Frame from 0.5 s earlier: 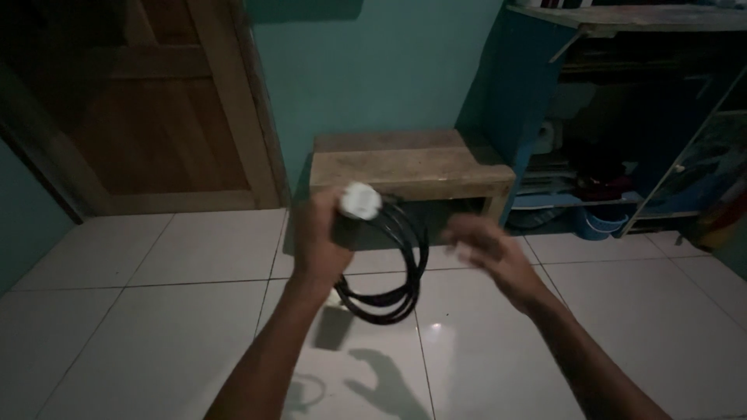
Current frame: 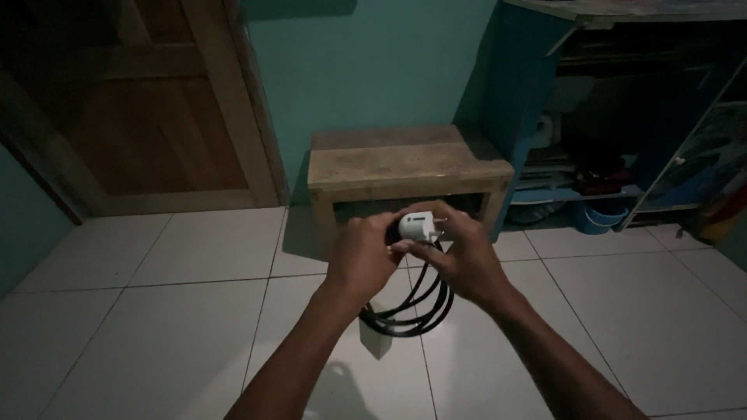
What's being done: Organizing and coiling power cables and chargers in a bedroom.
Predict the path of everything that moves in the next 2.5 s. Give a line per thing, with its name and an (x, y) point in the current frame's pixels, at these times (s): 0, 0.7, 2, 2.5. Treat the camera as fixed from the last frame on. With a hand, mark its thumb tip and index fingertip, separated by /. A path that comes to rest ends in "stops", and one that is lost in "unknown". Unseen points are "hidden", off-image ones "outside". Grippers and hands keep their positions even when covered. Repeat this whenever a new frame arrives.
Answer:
coiled black extension cord with white plug: (405, 280) (394, 285) (424, 242) (418, 242)
left hand: (410, 245)/(407, 222) (394, 250)/(391, 252) (416, 230)/(421, 244) (384, 206)/(380, 255)
right hand: (402, 248)/(407, 216) (413, 265)/(410, 245) (465, 218)/(466, 235) (446, 217)/(448, 211)

